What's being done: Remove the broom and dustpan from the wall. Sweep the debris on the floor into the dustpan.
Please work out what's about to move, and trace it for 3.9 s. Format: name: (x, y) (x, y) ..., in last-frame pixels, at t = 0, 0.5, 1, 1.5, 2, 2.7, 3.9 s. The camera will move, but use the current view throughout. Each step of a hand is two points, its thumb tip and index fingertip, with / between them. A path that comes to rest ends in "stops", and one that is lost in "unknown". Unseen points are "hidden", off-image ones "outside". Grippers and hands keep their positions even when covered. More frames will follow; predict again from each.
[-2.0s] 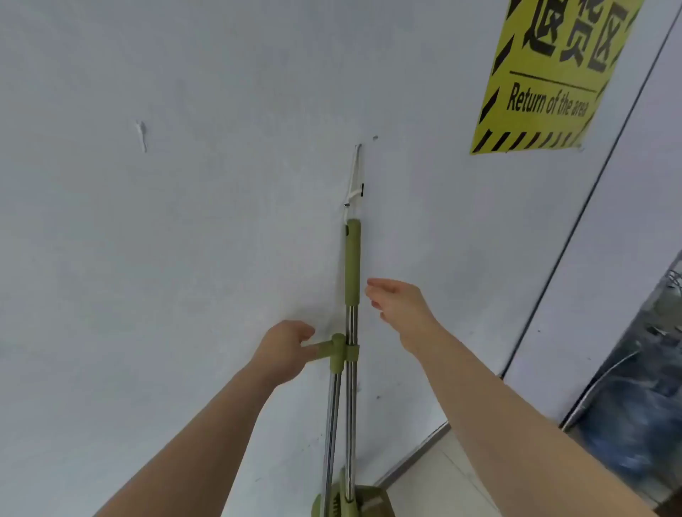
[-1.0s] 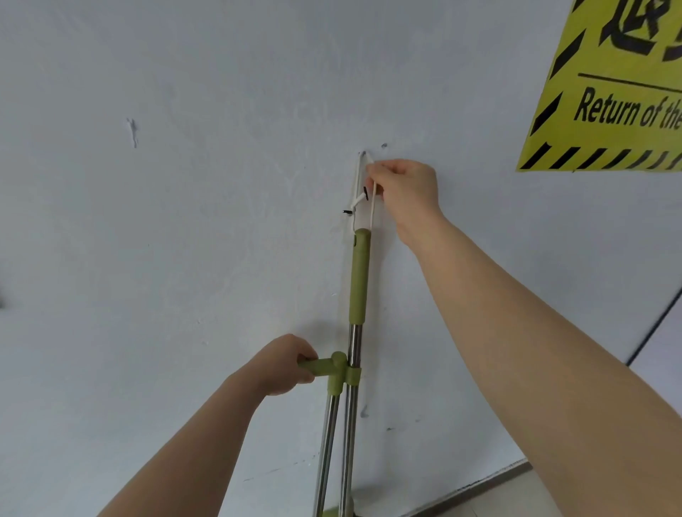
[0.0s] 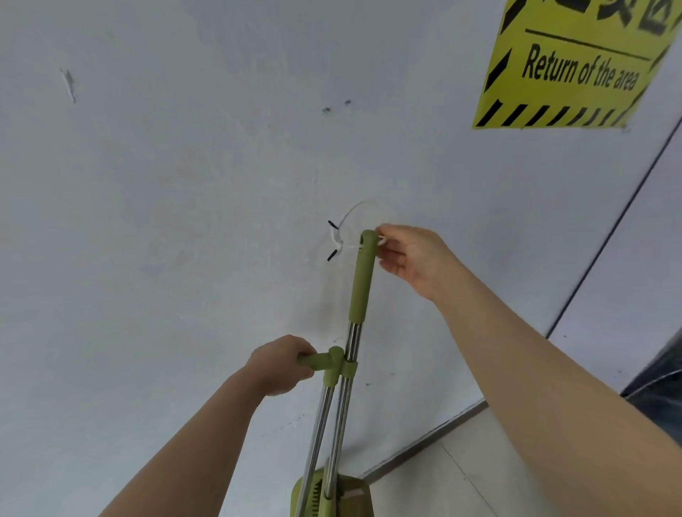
green broom with metal shaft: (347, 384) (333, 420) (312, 512) outside outside hidden hidden
green long-handled dustpan: (315, 448) (283, 486) outside outside outside outside hidden
left hand: (309, 365)/(316, 358) (301, 402)/(308, 398) (295, 484)/(296, 486) outside outside outside unknown
right hand: (377, 231)/(376, 236) (348, 326)/(343, 341) (354, 435)/(344, 451) outside outside unknown

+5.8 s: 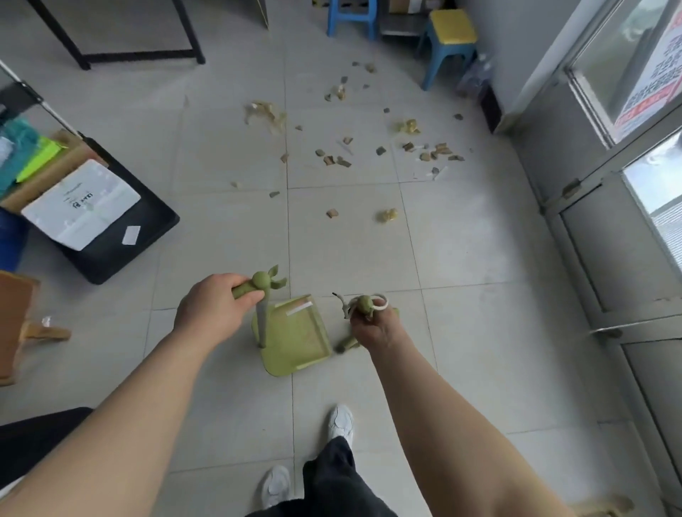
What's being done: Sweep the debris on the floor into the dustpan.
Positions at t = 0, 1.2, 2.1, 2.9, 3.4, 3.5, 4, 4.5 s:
green broom with metal shaft: (353, 339) (274, 350) (328, 242) (429, 162) (454, 165) (445, 164) (392, 123) (470, 130)
green long-handled dustpan: (285, 333) (182, 457) (266, 319) (344, 211) (355, 157) (351, 150) (328, 119) (375, 92)
left hand: (259, 287)/(254, 289) (153, 377)/(146, 396) (230, 283)/(228, 296) (316, 168)/(310, 182) (334, 115)/(328, 126) (330, 109)/(324, 120) (319, 85)/(314, 94) (368, 59)/(359, 68)
right hand: (361, 315)/(365, 302) (312, 329)/(312, 333) (354, 220)/(354, 211) (459, 181)/(464, 174) (472, 166)/(467, 154) (462, 162)/(458, 149) (409, 124)/(407, 116) (481, 136)/(483, 128)

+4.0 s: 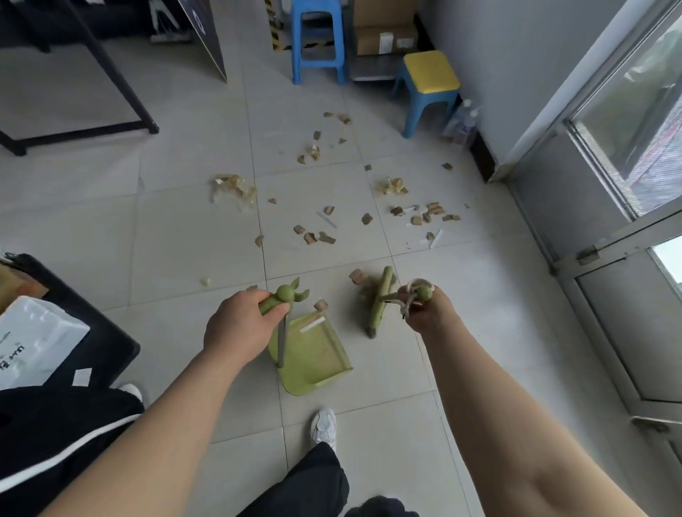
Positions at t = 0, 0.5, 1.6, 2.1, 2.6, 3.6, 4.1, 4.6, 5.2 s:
green broom with metal shaft: (390, 298) (499, 309) (524, 202) (454, 171) (503, 139) (490, 124) (473, 145) (430, 167) (476, 134)
green long-handled dustpan: (303, 348) (366, 297) (428, 203) (397, 161) (416, 133) (455, 125) (406, 144) (357, 152) (380, 113)
cardboard and tape scraps: (357, 222) (357, 222) (357, 222) (357, 222) (357, 222) (463, 127) (424, 143) (401, 156) (371, 217)
left hand: (284, 298)/(278, 306) (351, 252)/(339, 258) (406, 160)/(396, 170) (383, 127)/(372, 135) (406, 95)/(396, 106) (423, 96)/(417, 107) (362, 102)/(349, 122) (305, 129)/(291, 156) (337, 89)/(326, 120)
right hand: (414, 300)/(410, 291) (515, 317)/(518, 314) (528, 219)/(525, 212) (459, 180)/(459, 177) (515, 163)/(518, 154) (485, 136)/(488, 132) (482, 161)/(488, 150) (431, 181)/(438, 171) (486, 144)/(484, 145)

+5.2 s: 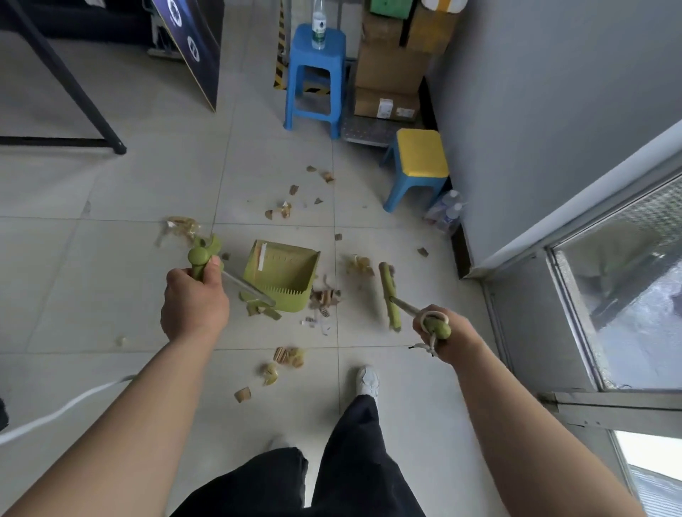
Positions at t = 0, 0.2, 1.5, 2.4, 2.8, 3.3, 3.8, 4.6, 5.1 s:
green broom with metal shaft: (405, 307) (432, 282) (478, 215) (382, 238) (388, 245) (359, 257) (390, 201) (384, 150) (372, 141)
green long-handled dustpan: (274, 279) (312, 255) (387, 186) (324, 206) (282, 226) (268, 223) (292, 186) (324, 127) (310, 130)
cardboard and tape scraps: (323, 300) (323, 300) (323, 300) (323, 294) (309, 298) stops
left hand: (208, 255)/(198, 280) (244, 230)/(232, 258) (341, 169)/(327, 196) (269, 196)/(258, 224) (229, 210)/(217, 238) (211, 204)/(202, 232) (243, 165)/(236, 192) (277, 112)/(268, 141) (263, 114)/(254, 145)
right hand: (413, 325)/(412, 324) (445, 287)/(440, 287) (481, 220)/(482, 218) (395, 260)/(398, 255) (410, 263)/(408, 260) (370, 266)/(369, 261) (412, 221)/(408, 213) (384, 167)/(387, 165) (393, 144)/(393, 131)

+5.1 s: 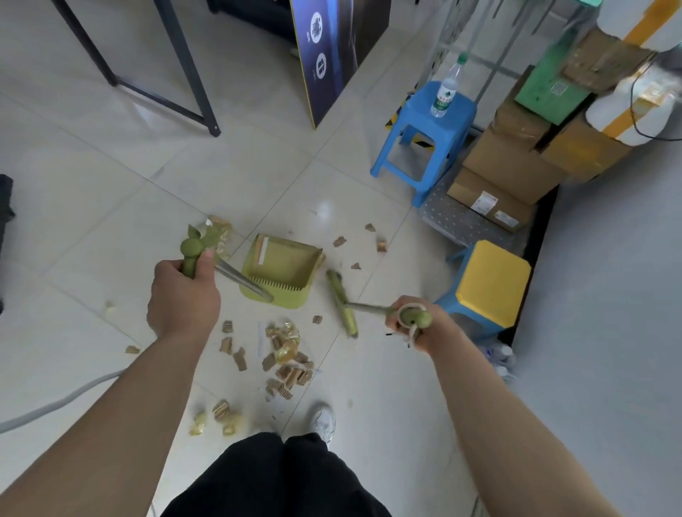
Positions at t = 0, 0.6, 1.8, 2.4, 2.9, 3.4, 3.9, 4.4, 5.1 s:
green broom with metal shaft: (365, 308) (331, 286) (406, 202) (357, 204) (332, 224) (296, 272) (326, 175) (308, 146) (273, 170)
green long-handled dustpan: (274, 274) (217, 260) (304, 198) (271, 213) (233, 255) (189, 300) (200, 240) (226, 196) (203, 221)
cardboard and tape scraps: (286, 358) (286, 358) (286, 358) (286, 358) (286, 358) (265, 331) (281, 351) stops
left hand: (200, 247)/(186, 270) (149, 242)/(140, 265) (241, 191)/(235, 220) (209, 215)/(207, 245) (155, 278)/(164, 311) (114, 323)/(123, 354) (131, 257)/(147, 291) (160, 225)/(177, 256) (152, 251)/(172, 283)
right hand: (396, 322)/(395, 315) (332, 311)/(334, 309) (409, 190)/(406, 189) (372, 202)/(379, 196) (346, 239)/(349, 233) (312, 255)/(320, 251) (338, 173)/(342, 169) (314, 152)/(323, 150) (286, 159)/(286, 146)

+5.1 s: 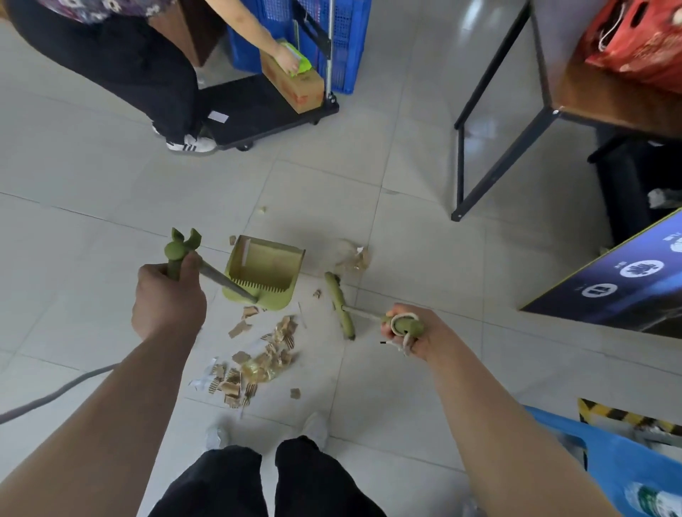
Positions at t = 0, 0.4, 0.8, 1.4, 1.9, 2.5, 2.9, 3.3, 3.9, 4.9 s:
green broom with metal shaft: (363, 313) (316, 324) (273, 330) (396, 241) (355, 238) (343, 231) (286, 281) (259, 272) (248, 230) (232, 168)
green long-handled dustpan: (258, 275) (204, 296) (157, 312) (247, 248) (278, 240) (231, 245) (198, 288) (143, 308) (133, 257) (140, 202)
cardboard and tape scraps: (256, 366) (256, 366) (256, 366) (256, 366) (256, 366) (256, 366) (246, 338) (249, 363) stops
left hand: (186, 253)/(180, 278) (115, 287)/(116, 310) (76, 294)/(81, 319) (176, 234)/(175, 261) (203, 237)/(202, 263) (166, 249)/(163, 278) (122, 302)/(126, 331) (61, 318)/(69, 350) (52, 270)/(64, 302) (52, 234)/(67, 266)
right hand: (388, 321)/(394, 319) (323, 333)/(324, 332) (300, 331)/(300, 331) (406, 244)/(409, 242) (361, 252)/(367, 249) (353, 232)/(354, 228) (301, 282)/(304, 279) (280, 262)/(283, 264) (263, 224)/(264, 221) (244, 176)/(243, 174)

